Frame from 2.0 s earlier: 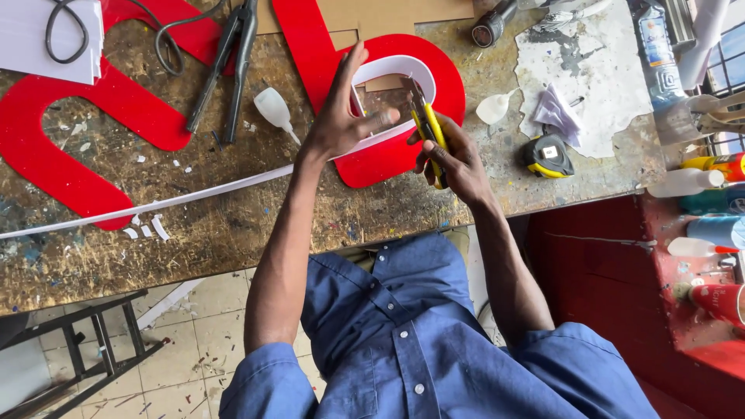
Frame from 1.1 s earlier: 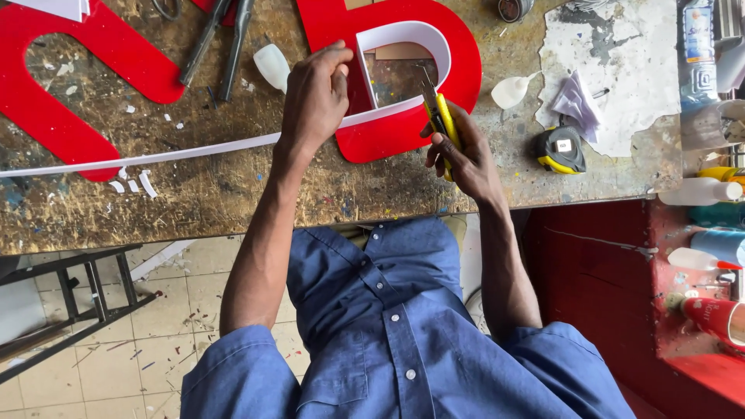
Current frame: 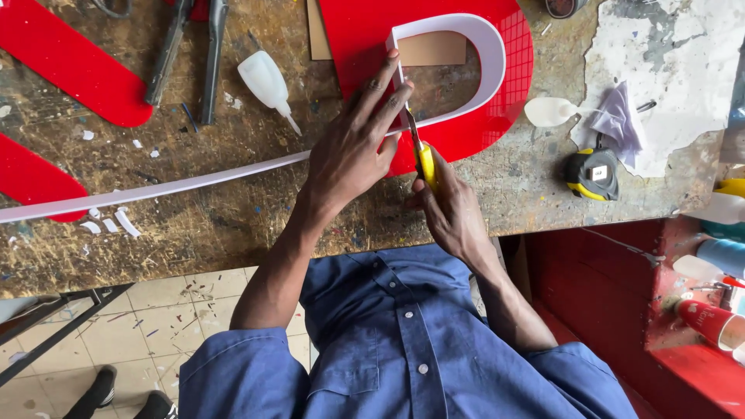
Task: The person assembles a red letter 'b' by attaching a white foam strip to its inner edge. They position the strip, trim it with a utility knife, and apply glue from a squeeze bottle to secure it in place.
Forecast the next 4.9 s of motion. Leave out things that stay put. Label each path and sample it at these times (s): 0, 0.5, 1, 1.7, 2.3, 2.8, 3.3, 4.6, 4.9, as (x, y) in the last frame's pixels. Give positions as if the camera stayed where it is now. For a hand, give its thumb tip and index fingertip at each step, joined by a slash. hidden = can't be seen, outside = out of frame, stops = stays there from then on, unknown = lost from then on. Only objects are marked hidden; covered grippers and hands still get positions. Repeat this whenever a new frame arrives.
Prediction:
red acrylic letter b: (384, 41) (393, 37) (390, 30) (391, 30) (392, 13) (389, 14) (391, 16) (393, 13) (396, 12)
long white foam strip: (204, 182) (209, 209) (212, 209) (222, 197) (227, 189) (234, 176) (237, 173) (230, 183) (218, 194)
yellow utility knife: (424, 161) (441, 174) (453, 172) (460, 162) (458, 161) (460, 167) (462, 166) (448, 154) (444, 144)
left hand: (381, 133)/(410, 83) (402, 142)/(424, 79) (410, 134)/(417, 136) (410, 131)/(429, 96) (401, 138)/(431, 86) (409, 120)/(431, 78) (408, 119)/(430, 78) (398, 128)/(428, 79) (405, 131)/(431, 76)
right hand: (417, 181)/(421, 148) (430, 188)/(441, 148) (441, 187)/(448, 144) (457, 186)/(456, 142) (452, 184)/(452, 142) (454, 181)/(456, 155) (453, 178)/(457, 158) (441, 167)/(457, 161) (449, 173)/(440, 135)

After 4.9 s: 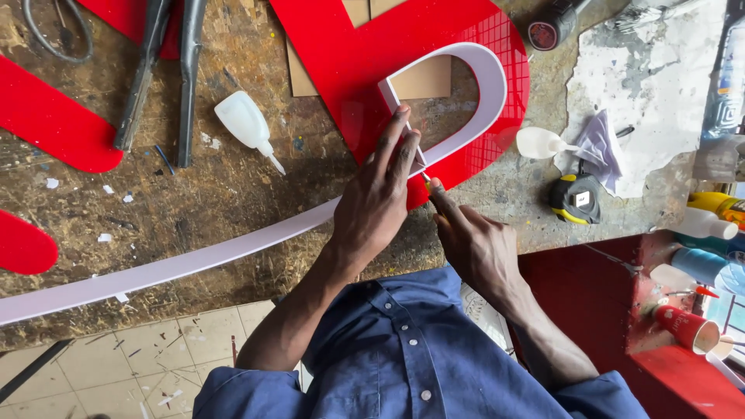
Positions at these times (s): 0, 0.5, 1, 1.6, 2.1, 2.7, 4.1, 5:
red acrylic letter b: (382, 64) (383, 79) (376, 69) (375, 73) (375, 68) (376, 66) (388, 86) (388, 86)
long white foam strip: (204, 258) (175, 249) (139, 231) (140, 233) (145, 233) (134, 236) (117, 269) (131, 268)
yellow utility knife: (433, 190) (430, 194) (439, 218) (445, 218) (442, 216) (435, 216) (441, 252) (480, 223)
left hand: (394, 177)/(419, 129) (387, 176)/(417, 138) (368, 155)/(406, 130) (361, 162)/(413, 136) (365, 161)/(416, 134) (370, 161)/(415, 133) (379, 215)/(365, 169) (400, 197)/(401, 181)
right hand: (439, 218)/(430, 181) (437, 217)/(421, 182) (438, 230)/(427, 197) (443, 228)/(434, 196) (441, 229)/(433, 194) (439, 230)/(424, 195) (442, 269)/(438, 242) (477, 240)/(476, 223)

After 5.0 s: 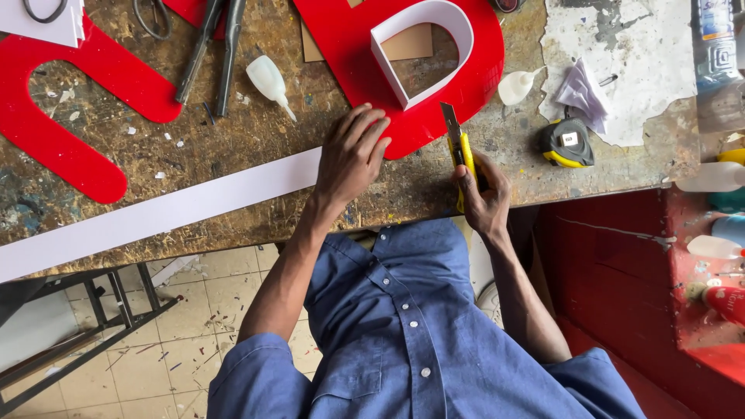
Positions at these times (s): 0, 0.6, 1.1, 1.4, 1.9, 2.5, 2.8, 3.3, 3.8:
red acrylic letter b: (370, 35) (379, 23) (367, 20) (358, 25) (359, 21) (344, 5) (353, 36) (377, 45) outside
long white foam strip: (175, 209) (156, 215) stops
yellow utility knife: (460, 151) (459, 149) (463, 150) (484, 149) (489, 149) (481, 146) (460, 176) hidden hidden
left hand: (391, 138)/(389, 122) (413, 122)/(373, 31) (413, 112)/(365, 23) (389, 131)/(362, 73) (388, 128)/(371, 109) (384, 136)/(341, 86) (392, 157)/(353, 86) (401, 162)/(384, 86) (404, 109)/(375, 37)
right hand: (458, 166)/(458, 154) (459, 167)/(459, 152) (466, 165)/(463, 157) (485, 164)/(477, 159) (490, 163)/(484, 155) (485, 153)/(483, 140) (472, 138)/(475, 120) (513, 137)/(499, 131) (509, 122)/(505, 110)

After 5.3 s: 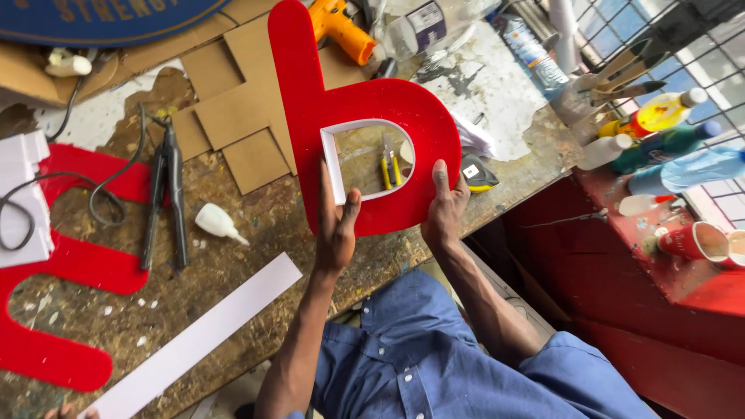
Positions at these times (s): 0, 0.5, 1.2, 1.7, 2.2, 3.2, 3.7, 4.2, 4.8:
red acrylic letter b: (343, 111) (334, 128) (251, 212) (288, 119) (274, 138) (257, 147) (265, 152) (264, 151) (260, 159)
left hand: (359, 195)/(327, 160) (330, 175)/(302, 137) (326, 289)/(315, 277) (331, 210)/(286, 174) (309, 214)/(283, 194) (295, 223)/(308, 183) (295, 222)/(304, 212) (300, 220)/(305, 218) (286, 234)/(289, 224)
right hand: (438, 155)/(429, 164) (424, 165)/(415, 174) (351, 177)/(343, 174) (390, 161)/(383, 154) (379, 165)/(374, 148) (346, 181)/(338, 188) (375, 191)/(362, 183) (357, 191)/(346, 187) (360, 196)/(353, 193)

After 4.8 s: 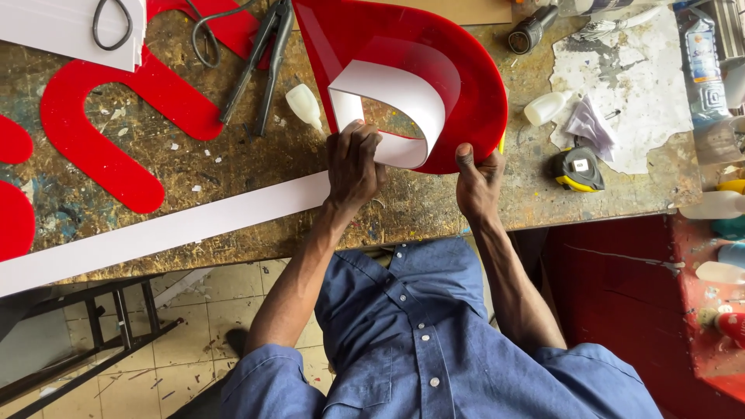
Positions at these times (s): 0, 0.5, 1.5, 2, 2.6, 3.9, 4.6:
red acrylic letter b: (384, 58) (368, 60) (366, 38) (364, 27) (361, 21) (371, 23) (372, 20)
left hand: (373, 149)/(380, 140) (363, 155)/(373, 147) (363, 135)/(376, 138) (370, 127)/(381, 127) (371, 125)/(382, 124) (376, 124)/(387, 124) (379, 120)/(388, 120)
right hand: (463, 143)/(456, 137) (396, 148)/(396, 136) (399, 145)/(405, 126) (399, 140)/(403, 130) (405, 140)/(410, 121) (406, 138)/(413, 128) (409, 140)/(417, 120)

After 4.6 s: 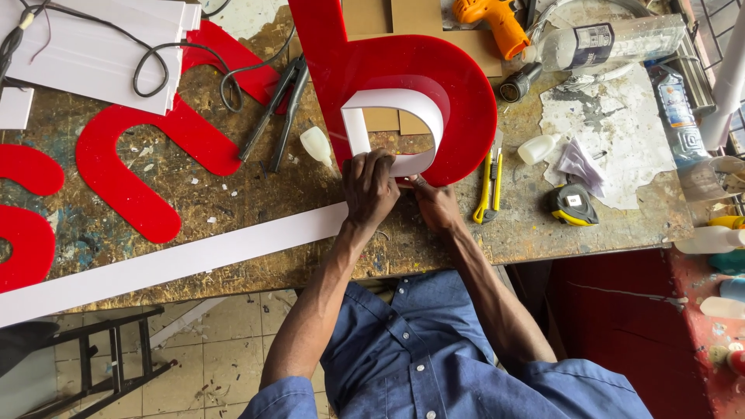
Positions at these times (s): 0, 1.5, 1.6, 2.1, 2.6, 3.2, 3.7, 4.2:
red acrylic letter b: (378, 76) (370, 74) (372, 77) (366, 80) (351, 75) (331, 89) (336, 89) (379, 85)
left hand: (384, 160)/(392, 160) (385, 167)/(394, 140) (383, 168)/(393, 141) (382, 170)/(388, 141) (381, 166)/(382, 131) (381, 183)/(367, 147) (379, 181)/(368, 151) (387, 184)/(404, 159)
right hand: (412, 178)/(419, 160) (409, 178)/(413, 166) (411, 178)/(414, 166) (405, 183)/(411, 163) (389, 181)/(426, 146) (373, 183)/(433, 146) (373, 186)/(425, 148) (420, 177)/(428, 153)

